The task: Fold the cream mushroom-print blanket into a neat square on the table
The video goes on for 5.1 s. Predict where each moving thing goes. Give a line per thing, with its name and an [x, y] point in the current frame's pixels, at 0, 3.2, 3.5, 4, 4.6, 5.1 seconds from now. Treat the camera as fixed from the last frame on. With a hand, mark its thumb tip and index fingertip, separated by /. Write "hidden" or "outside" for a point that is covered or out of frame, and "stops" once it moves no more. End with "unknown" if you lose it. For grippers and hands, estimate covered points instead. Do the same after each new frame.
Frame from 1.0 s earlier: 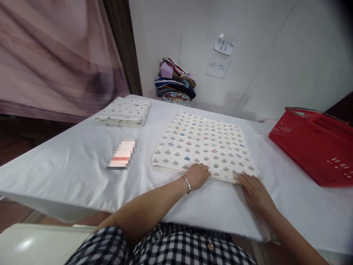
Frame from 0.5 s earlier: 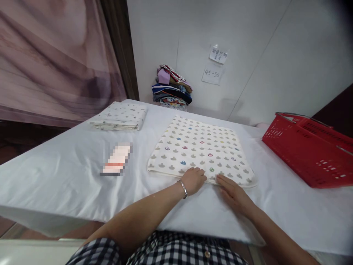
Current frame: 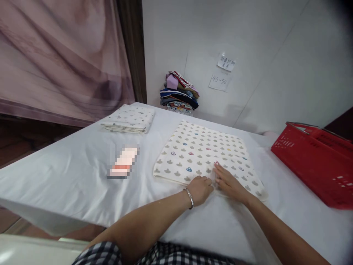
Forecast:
cream mushroom-print blanket: [208, 153] [204, 155] [201, 155] [207, 156] [216, 161] [218, 163]
left hand: [209, 191]/[209, 192] [203, 192]/[207, 191] [203, 191]/[208, 191] [199, 185]/[202, 187] [162, 177]/[168, 173] [153, 175]/[154, 171]
right hand: [216, 179]/[212, 168] [263, 180]/[263, 174] [243, 186]/[240, 177] [252, 190]/[249, 183] [252, 190]/[249, 182] [222, 195]/[216, 185]

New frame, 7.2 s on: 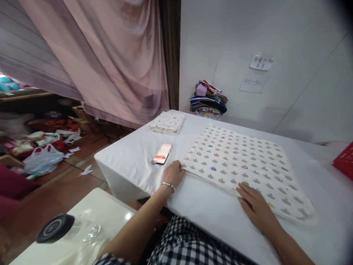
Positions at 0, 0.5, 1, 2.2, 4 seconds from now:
cream mushroom-print blanket: [243, 163] [243, 163] [241, 162] [230, 159] [226, 166]
left hand: [181, 170]/[181, 169] [181, 170]/[181, 169] [182, 168]/[182, 167] [188, 156]/[184, 152] unknown

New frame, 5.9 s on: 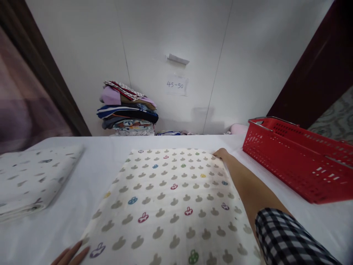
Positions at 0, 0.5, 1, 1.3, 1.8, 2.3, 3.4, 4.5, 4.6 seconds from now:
cream mushroom-print blanket: [173, 205] [173, 206] [175, 208] [174, 208] [170, 214] [172, 220] [182, 230] [176, 228] [176, 228]
right hand: [212, 148]/[214, 147] [218, 150]/[219, 145] [207, 164]/[207, 158] [215, 184]/[215, 175] [257, 247]/[251, 223] [260, 246]/[257, 221] outside/[259, 254] outside outside

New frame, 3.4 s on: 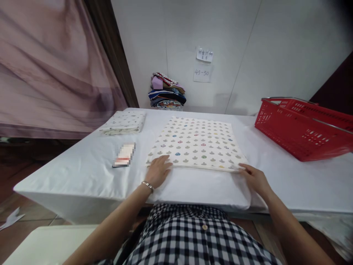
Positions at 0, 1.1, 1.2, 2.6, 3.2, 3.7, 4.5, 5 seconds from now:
left hand: [168, 169]/[172, 164] [182, 164]/[188, 162] [182, 164]/[188, 162] [185, 166]/[189, 168] [188, 167]/[190, 169] [189, 167]/[190, 170] [178, 164]/[185, 164] [166, 164]/[175, 164]
right hand: [240, 170]/[238, 165] [213, 167]/[204, 163] [210, 170]/[201, 164] [200, 169]/[197, 169] [198, 168]/[197, 169] [200, 169]/[199, 168] [240, 171]/[232, 167] [242, 172]/[236, 172]

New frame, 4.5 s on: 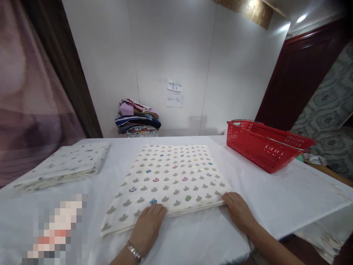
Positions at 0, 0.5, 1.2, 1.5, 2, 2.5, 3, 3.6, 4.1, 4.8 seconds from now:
cream mushroom-print blanket: [171, 179] [175, 180] stops
left hand: [157, 216]/[166, 212] [138, 222]/[152, 217] [126, 228]/[136, 225] [121, 232]/[134, 225] [98, 244]/[113, 233] [105, 234]/[114, 224] [131, 233]/[142, 221] [122, 230]/[133, 220] [135, 226]/[146, 218] [126, 227]/[136, 221]
right hand: [230, 202]/[221, 199] [232, 203]/[227, 205] [218, 210]/[210, 207] [219, 212]/[208, 207] [218, 213]/[208, 208] [233, 207]/[225, 200] [220, 211]/[210, 206] [227, 207]/[220, 201] [218, 210]/[209, 206] [207, 214]/[198, 211]

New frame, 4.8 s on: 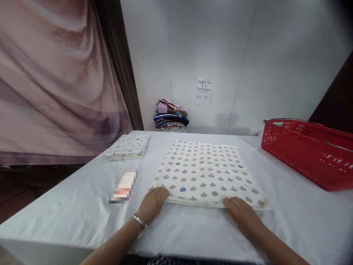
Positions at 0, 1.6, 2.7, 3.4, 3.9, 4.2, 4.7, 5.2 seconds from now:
left hand: [163, 197]/[170, 196] [174, 153]/[172, 156] [173, 149]/[170, 150] [172, 151]/[168, 152] [174, 150]/[169, 146] [183, 153]/[182, 149] [173, 155]/[169, 150] [169, 159]/[163, 159]
right hand: [231, 208]/[222, 203] [235, 163]/[235, 165] [231, 155]/[232, 156] [240, 156]/[241, 159] [235, 153]/[238, 156] [234, 151]/[236, 156] [239, 157]/[243, 156] [243, 165]/[246, 161]

